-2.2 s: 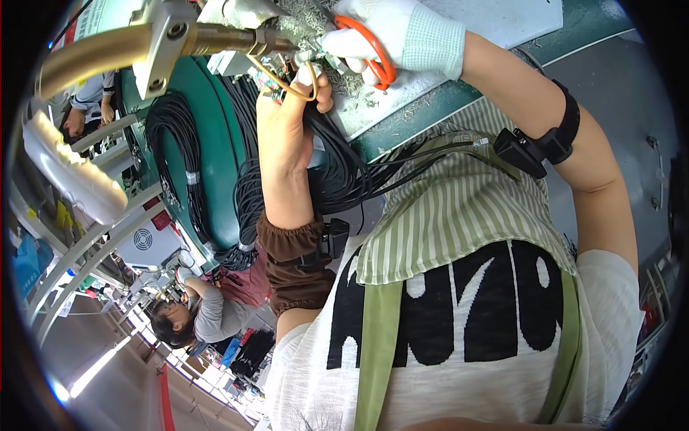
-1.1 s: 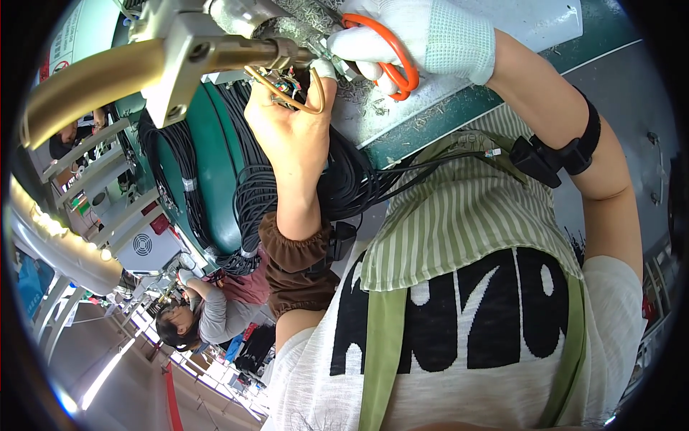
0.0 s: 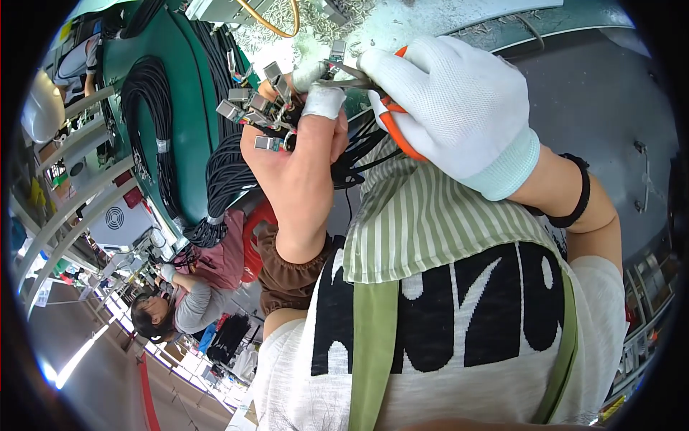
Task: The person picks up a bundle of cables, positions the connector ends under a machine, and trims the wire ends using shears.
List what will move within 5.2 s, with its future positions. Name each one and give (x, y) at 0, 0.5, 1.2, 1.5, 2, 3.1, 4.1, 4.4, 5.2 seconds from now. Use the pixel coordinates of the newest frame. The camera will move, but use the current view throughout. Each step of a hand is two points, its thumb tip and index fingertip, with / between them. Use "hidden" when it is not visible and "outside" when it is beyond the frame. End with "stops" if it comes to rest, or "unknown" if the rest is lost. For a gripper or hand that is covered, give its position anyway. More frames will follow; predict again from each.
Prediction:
orange-handled shears: (388, 108) (426, 109) (430, 75) (393, 114) (484, 12) (367, 1) outside stops
black cable bundle with metal connectors: (347, 164) (342, 169) (338, 163) (337, 167) (316, 159) (303, 146) stops
left hand: (325, 93)/(319, 76) (325, 110)/(319, 89) (321, 97)/(319, 79) (335, 108)/(335, 90) (280, 65)/(280, 70) (285, 16)/(283, 32) (279, 13)/(281, 38) (280, 17)/(281, 39) (275, 21)/(280, 46)
right hand: (396, 95)/(374, 60) (404, 146)/(397, 150) (405, 74)/(407, 51) (383, 91)/(361, 66) outside/(440, 4) (300, 3)/(329, 22) (297, 3)/(320, 20) outside/(321, 21) (296, 3)/(328, 23)

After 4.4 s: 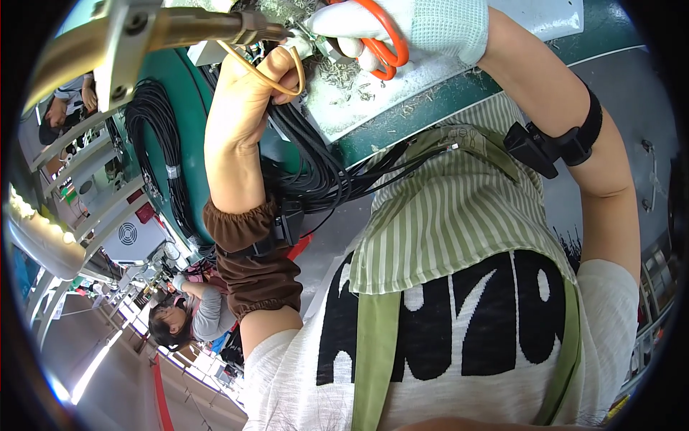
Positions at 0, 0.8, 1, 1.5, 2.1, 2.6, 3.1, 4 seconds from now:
orange-handled shears: (379, 19) (373, 18) (376, 13) (451, 106) (463, 91) (421, 154) (423, 134) (410, 126)
black cable bundle with metal connectors: (323, 175) (323, 171) (327, 176) (341, 194) (372, 198) (363, 212) (368, 187) (357, 184)
left hand: (289, 41)/(290, 61) (283, 44)/(290, 70) (275, 47)/(290, 70) (291, 134)/(324, 97) (383, 153)/(381, 109) (347, 183)/(345, 128) (354, 124)/(332, 87) (345, 106)/(325, 83)
right hand: (308, 23)/(335, 45) (307, 25)/(343, 45) (309, 21)/(346, 42) (419, 74)/(439, 57) (411, 101)/(405, 107) (390, 151)/(387, 123) (431, 119)/(423, 92) (391, 111)/(401, 95)

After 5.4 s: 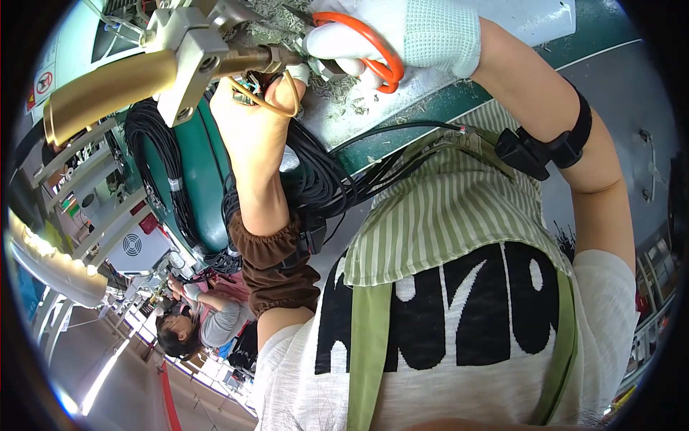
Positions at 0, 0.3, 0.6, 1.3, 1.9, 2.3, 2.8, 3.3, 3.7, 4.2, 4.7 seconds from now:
orange-handled shears: (361, 30) (362, 28) (466, 44) (474, 160) (482, 101) (440, 185) (425, 155) (419, 152) (420, 154) (407, 137) (372, 34)
black cable bundle with metal connectors: (323, 181) (322, 184) (329, 201) (374, 237) (394, 203) (389, 231) (365, 214) (369, 214) (388, 208) (361, 200) (339, 188)
left hand: (303, 70)/(279, 60) (292, 66)/(281, 68) (270, 130)/(280, 124) (385, 195)/(386, 142) (370, 153)/(357, 119) (362, 181)/(349, 130) (332, 139)/(315, 118) (350, 133)/(320, 106) (353, 140)/(326, 114) (353, 116)/(339, 105) (282, 66)/(288, 78)
right hand: (306, 43)/(343, 65) (300, 34)/(341, 56) (437, 33)/(482, 35) (439, 167)/(438, 134) (417, 121)/(440, 142) (406, 176)/(419, 151) (420, 130)/(416, 104) (416, 132)/(428, 120) (396, 158)/(419, 148) (399, 118)/(411, 110) (326, 50)/(358, 45)

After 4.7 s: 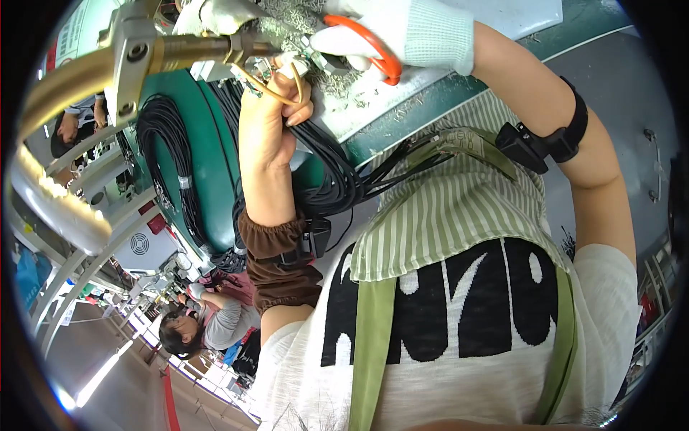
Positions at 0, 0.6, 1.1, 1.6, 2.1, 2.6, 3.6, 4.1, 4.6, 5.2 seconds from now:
orange-handled shears: (361, 32) (343, 39) (375, 33) (469, 75) (462, 125) (471, 109) (438, 160) (433, 174) (436, 163) (425, 153)
black cable bundle with metal connectors: (336, 178) (328, 177) (351, 192) (359, 211) (394, 210) (404, 222) (390, 209) (392, 211) (398, 207) (373, 205)
left hand: (282, 65)/(288, 76) (286, 74)/(295, 93) (304, 72)/(309, 102) (334, 155)/(334, 141) (390, 151)/(380, 131) (388, 164)/(386, 141) (372, 145)/(354, 115) (360, 160)/(326, 126) (374, 140)/(337, 116) (362, 132)/(352, 121)
right hand: (320, 48)/(350, 44) (304, 68)/(341, 67) (344, 64)/(370, 45) (430, 66)/(434, 59) (417, 132)/(435, 113) (414, 121)/(420, 137) (438, 151)/(429, 130) (414, 172)/(410, 157) (413, 164)/(414, 154) (405, 160)/(413, 146)

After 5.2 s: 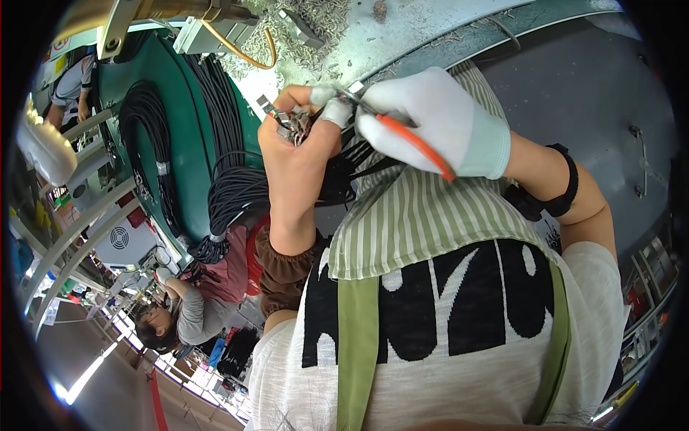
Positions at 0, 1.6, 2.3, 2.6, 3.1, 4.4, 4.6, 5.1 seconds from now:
orange-handled shears: (388, 122) (331, 14) (319, 114) (379, 58) (421, 103) (378, 125) (378, 117) (364, 35)
black cable bundle with metal connectors: (339, 175) (315, 154) (326, 169) (350, 163) (341, 179) (334, 168) (331, 171) (319, 169)
left hand: (327, 104)/(318, 95) (272, 52)/(279, 55) (275, 107)/(290, 85) (327, 128)/(316, 96) (336, 152)/(346, 140) (324, 106)/(306, 93) (321, 101)/(309, 85) (273, 66)/(272, 66)
right hand: (368, 128)/(376, 116) (296, 28)/(323, 22) (317, 110)/(319, 76) (342, 93)/(357, 99) (377, 138)/(376, 146) (365, 106)/(377, 95) (366, 114)/(380, 102) (333, 41)/(357, 35)

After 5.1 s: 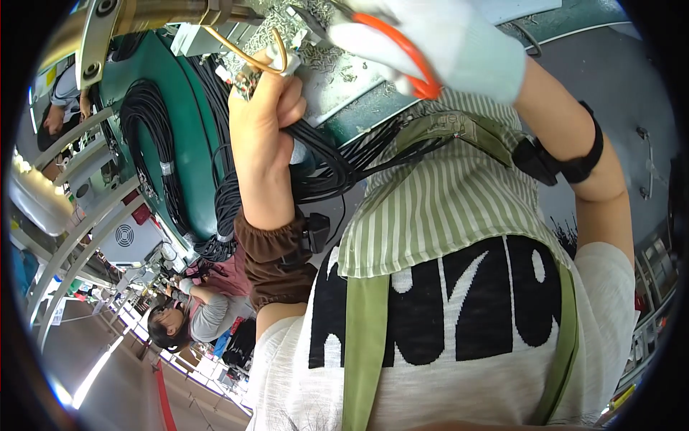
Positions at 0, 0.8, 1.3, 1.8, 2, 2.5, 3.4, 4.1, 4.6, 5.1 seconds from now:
orange-handled shears: (382, 30) outside outside (446, 42) (326, 133) (403, 105) (376, 117) (383, 123) (371, 115) (366, 14)
black cable bundle with metal connectors: (332, 170) (323, 161) (320, 160) (321, 183) (317, 181) (353, 185) (334, 177) (344, 168) (338, 172) (325, 165)
left hand: (282, 61)/(281, 61) (286, 49)/(283, 57) (275, 50)/(273, 53) (229, 135)/(271, 96) (265, 130)/(302, 82) (357, 162)/(360, 119) (318, 120)/(298, 95) (321, 114)/(297, 89) (320, 91)/(301, 82) (265, 45)/(271, 56)
right hand: (349, 36)/(374, 29) (299, 18)/(340, 33) (296, 20)/(327, 33) (420, 38)/(432, 22) (325, 135)/(312, 98) (353, 125)/(369, 108) (355, 116)/(357, 90) (371, 123)/(363, 104) (360, 110)/(361, 89) (314, 12)/outside

